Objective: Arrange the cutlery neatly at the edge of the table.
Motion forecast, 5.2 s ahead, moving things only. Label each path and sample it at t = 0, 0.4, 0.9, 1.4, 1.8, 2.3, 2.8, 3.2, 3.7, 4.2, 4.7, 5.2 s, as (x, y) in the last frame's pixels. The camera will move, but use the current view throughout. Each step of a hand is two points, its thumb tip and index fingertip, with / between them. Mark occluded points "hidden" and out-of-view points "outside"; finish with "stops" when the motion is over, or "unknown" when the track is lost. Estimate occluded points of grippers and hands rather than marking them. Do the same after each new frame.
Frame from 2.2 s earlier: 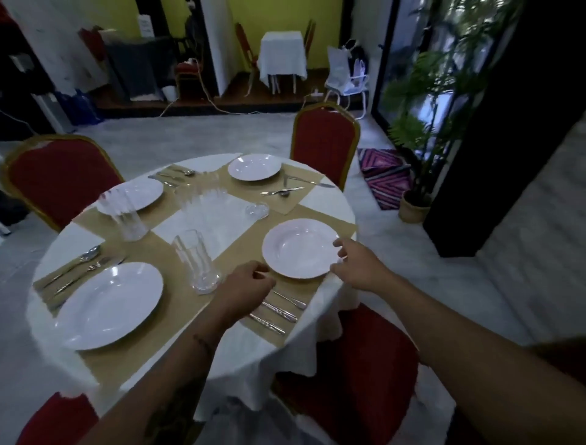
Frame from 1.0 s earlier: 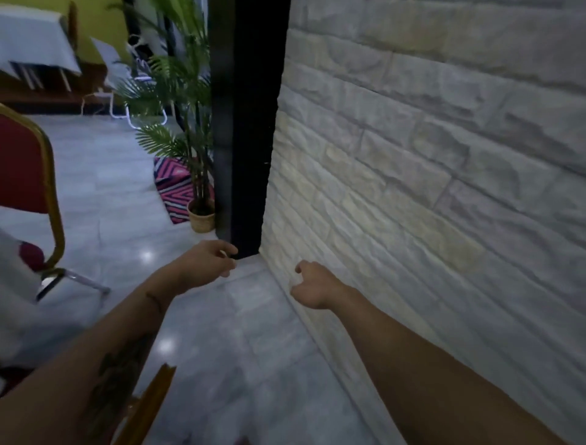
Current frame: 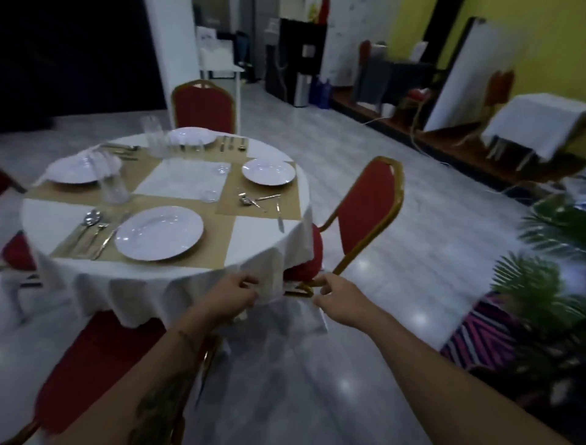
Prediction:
silver fork: (251, 201) (251, 201) (251, 201) (240, 200) (241, 202) (241, 187) (236, 186) (237, 192) (250, 198) (260, 203) (265, 195) (274, 190)
silver table knife: (279, 216) (279, 216) (279, 216) (279, 216) (269, 218) (270, 205) (270, 185) (253, 181) (257, 175) stops
silver spoon: (258, 199) (258, 199) (258, 199) (258, 199) (258, 199) (258, 199) (258, 199) (258, 199) (258, 199) (258, 205) (263, 212) (256, 210)
left hand: (255, 294)/(259, 284) (225, 247)/(225, 241) (243, 199)/(243, 198) (253, 199)/(250, 204) (246, 206)/(250, 209) (249, 193)/(251, 195) (244, 193)/(248, 195) (243, 197)/(247, 200) (256, 205)/(257, 206) (269, 211)/(264, 209) (272, 206)/(270, 204) (274, 203)/(277, 201)
right hand: (313, 295)/(313, 282) (274, 244)/(271, 237) (276, 200)/(271, 195) (269, 196)/(266, 193) (274, 206)/(268, 203) (281, 208)/(279, 207) (281, 197)/(284, 194) (266, 193)/(262, 191) (270, 196)/(268, 198) (278, 203)/(277, 200) (277, 197)/(277, 201) (273, 198)/(273, 197)

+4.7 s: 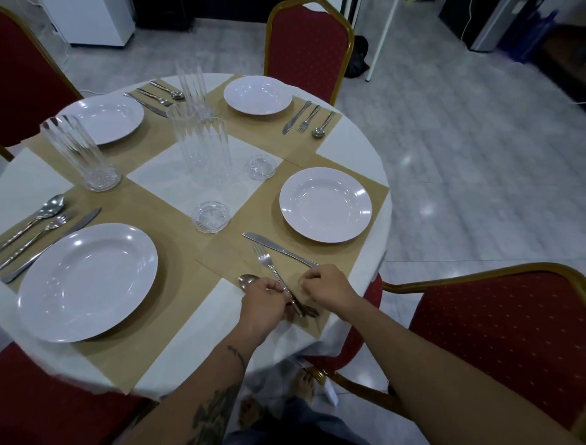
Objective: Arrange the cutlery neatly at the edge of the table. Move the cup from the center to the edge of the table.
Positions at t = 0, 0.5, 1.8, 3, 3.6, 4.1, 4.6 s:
silver fork: (279, 279) (297, 278) (284, 276) (298, 285) stops
silver table knife: (280, 250) (280, 250) (287, 250) (307, 266) (279, 261) stops
silver spoon: (273, 294) (260, 288) (289, 305) stops
left hand: (287, 297)/(284, 293) (293, 295)/(298, 294) (295, 295)/(298, 283) (282, 281)/(294, 256) (213, 274)/(225, 259) (194, 247)/(199, 231) (232, 223)/(200, 191)
right hand: (305, 282)/(300, 291) (298, 281)/(297, 280) (319, 269)/(322, 266) (339, 286)/(342, 285) (286, 270)/(281, 262) (239, 224)/(247, 211) (205, 155)/(232, 134)

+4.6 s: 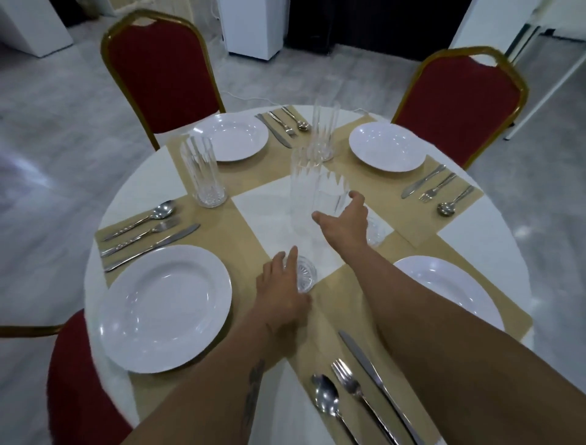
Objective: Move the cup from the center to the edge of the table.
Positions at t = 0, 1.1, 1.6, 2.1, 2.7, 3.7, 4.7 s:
white plate: (449, 289) (449, 289) (449, 289) (431, 313) (438, 321) (443, 329) (443, 329)
tall clear glass: (330, 200) (287, 311) stops
round glass coaster: (300, 273) (282, 331) (284, 326) stops
left hand: (315, 293)/(293, 245) (295, 350)/(258, 291) (305, 379)/(316, 382) (397, 343)/(378, 306) (412, 353)/(393, 317) outside outside
right hand: (313, 212)/(348, 195) (278, 329)/(295, 294) (423, 380)/(426, 354) (484, 384)/(486, 377) (494, 386)/(484, 365) outside outside

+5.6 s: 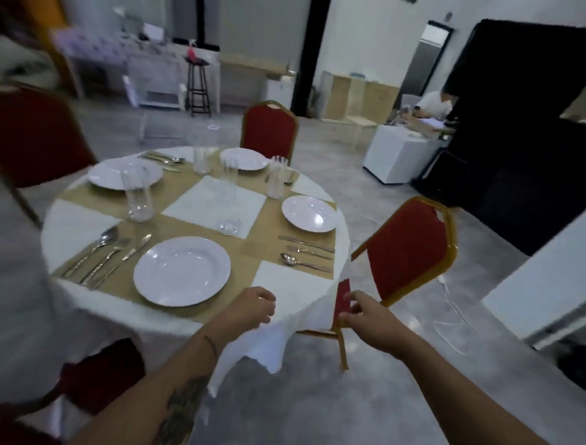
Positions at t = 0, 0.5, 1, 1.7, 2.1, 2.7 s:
tall clear glass: (228, 180) (228, 180) (228, 180) (226, 177) (253, 197) (255, 226)
round glass coaster: (229, 225) (229, 225) (229, 225) (237, 250) (247, 254) (250, 255)
left hand: (269, 308)/(275, 305) (238, 244)/(242, 239) (241, 215)/(224, 201) (255, 234)/(235, 223) (268, 242)/(239, 237) (260, 242)/(253, 240)
right hand: (337, 315)/(342, 301) (291, 245)/(292, 239) (246, 190)/(254, 184) (221, 182)/(223, 180) (251, 207)/(249, 200) (258, 237)/(251, 222)

